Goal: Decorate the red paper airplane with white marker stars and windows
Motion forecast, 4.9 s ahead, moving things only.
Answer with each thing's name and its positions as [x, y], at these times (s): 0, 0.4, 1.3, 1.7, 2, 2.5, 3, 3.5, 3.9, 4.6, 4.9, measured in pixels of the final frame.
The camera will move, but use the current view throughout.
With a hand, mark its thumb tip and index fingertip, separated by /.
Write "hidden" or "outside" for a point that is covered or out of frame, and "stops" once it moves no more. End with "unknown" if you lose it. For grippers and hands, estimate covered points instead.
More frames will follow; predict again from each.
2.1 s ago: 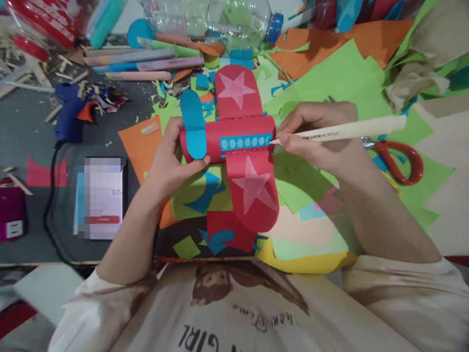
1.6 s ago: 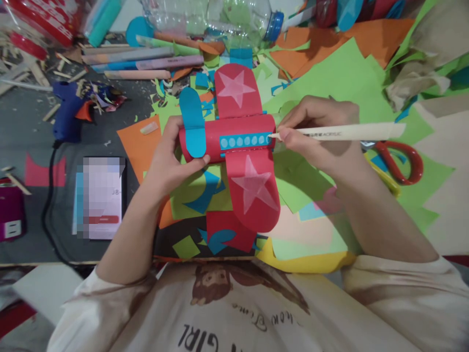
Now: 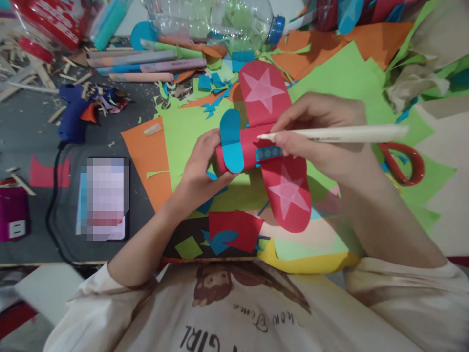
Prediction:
red paper and bottle airplane: [273, 143] [277, 144] [278, 144] [277, 144] [277, 143] [277, 143] [270, 131] stops
white acrylic marker: [334, 134] [297, 156] [284, 161] [292, 157] [298, 155] [303, 155] [296, 162] [291, 165] [286, 171] [280, 180] [278, 182]
right hand: [266, 139]/[282, 140] [245, 158]/[255, 165] [241, 166]/[250, 175] [244, 161]/[257, 171] [246, 158]/[263, 168] [254, 155]/[270, 167] [256, 153]/[267, 167] [252, 155]/[261, 168] [250, 162]/[257, 176] [248, 167]/[249, 179] [244, 170]/[248, 181]

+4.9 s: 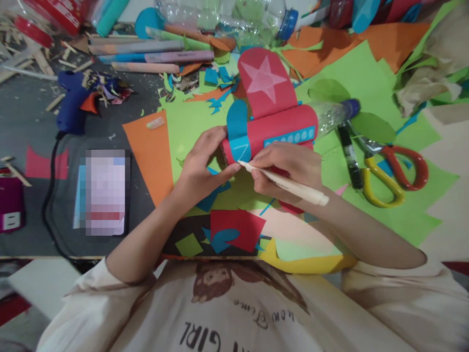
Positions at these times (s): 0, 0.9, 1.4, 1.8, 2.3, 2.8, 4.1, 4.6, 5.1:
white acrylic marker: [284, 182] [288, 161] [290, 170] [289, 173] [288, 158] [296, 162] [305, 167] [301, 161] [285, 162]
right hand: [250, 168]/[254, 179] [254, 156]/[254, 162] [249, 163]/[256, 176] [248, 168]/[260, 182] [251, 154]/[253, 158] [250, 159]/[269, 167] [262, 160]/[281, 175] [251, 162]/[255, 163] [247, 161]/[248, 168]

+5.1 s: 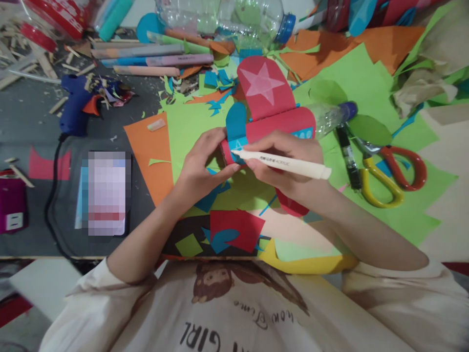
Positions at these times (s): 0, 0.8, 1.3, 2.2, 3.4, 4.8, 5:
white acrylic marker: [283, 162] [297, 166] [310, 157] [292, 159] [297, 157] [292, 160] [292, 159]
right hand: [246, 161]/[247, 169] [254, 162]/[269, 173] [259, 155]/[269, 165] [249, 159]/[253, 163] [255, 155]/[260, 162] [250, 160]/[252, 165] [251, 160]/[253, 163]

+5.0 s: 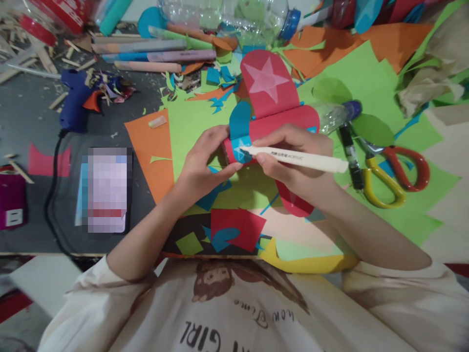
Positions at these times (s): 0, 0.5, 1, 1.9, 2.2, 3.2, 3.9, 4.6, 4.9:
white acrylic marker: [295, 157] [296, 157] [299, 156] [300, 159] [301, 155] [304, 155] [304, 156] [291, 170] [295, 166]
right hand: [254, 158]/[256, 161] [254, 156]/[257, 161] [256, 154]/[261, 161] [253, 158]/[263, 167] [256, 152]/[261, 160] [261, 151]/[267, 162] [260, 151]/[267, 162] [251, 163]/[253, 173] [253, 160]/[256, 169]

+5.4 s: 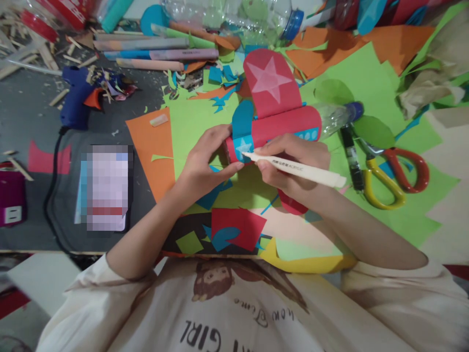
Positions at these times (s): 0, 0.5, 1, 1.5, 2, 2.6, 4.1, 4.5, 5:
red paper and bottle airplane: [281, 129] [281, 129] [281, 128] [282, 129] [282, 129] [282, 128] [244, 111] [252, 114] [231, 155]
white acrylic marker: [295, 168] [293, 173] [308, 167] [304, 169] [301, 166] [303, 166] [303, 152] [334, 129] [309, 146]
left hand: [240, 165]/[239, 132] [239, 166]/[239, 132] [239, 166]/[239, 131] [240, 164]/[239, 131] [239, 165]/[239, 130] [240, 164]/[238, 131] [258, 192]/[274, 153] [199, 165]/[219, 168] [235, 168]/[252, 154]
right hand: [255, 160]/[259, 171] [255, 164]/[257, 176] [261, 160]/[265, 172] [260, 159]/[266, 176] [258, 158]/[263, 168] [256, 162]/[265, 173] [261, 165]/[292, 113] [297, 148]/[318, 94] [271, 161]/[278, 116]

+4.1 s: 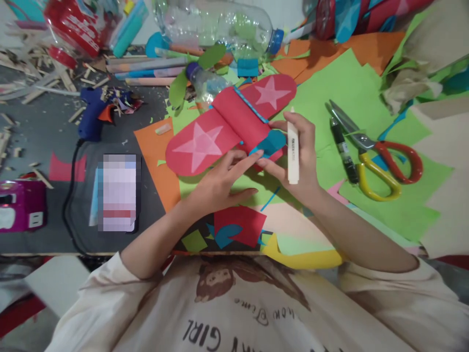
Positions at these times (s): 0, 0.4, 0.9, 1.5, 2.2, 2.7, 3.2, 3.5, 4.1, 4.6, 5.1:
red paper and bottle airplane: [237, 116] [246, 118] [229, 156] stops
white acrylic marker: [293, 149] [320, 127] [299, 144] [296, 137] [334, 151] [327, 154] [346, 150] [356, 154] [353, 152] [342, 161] [326, 172]
left hand: [256, 189]/[267, 152] [199, 165]/[217, 167] [233, 168]/[248, 154] [239, 174]/[255, 161] stops
right hand: [256, 163]/[280, 115] [288, 146]/[303, 97] [265, 159]/[269, 119] [269, 139]/[267, 113] [288, 148]/[281, 149] [281, 152]/[277, 154] [295, 145]/[290, 153] [301, 147]/[298, 151] [300, 146]/[297, 152] [288, 154]/[285, 159] [276, 164]/[274, 170]

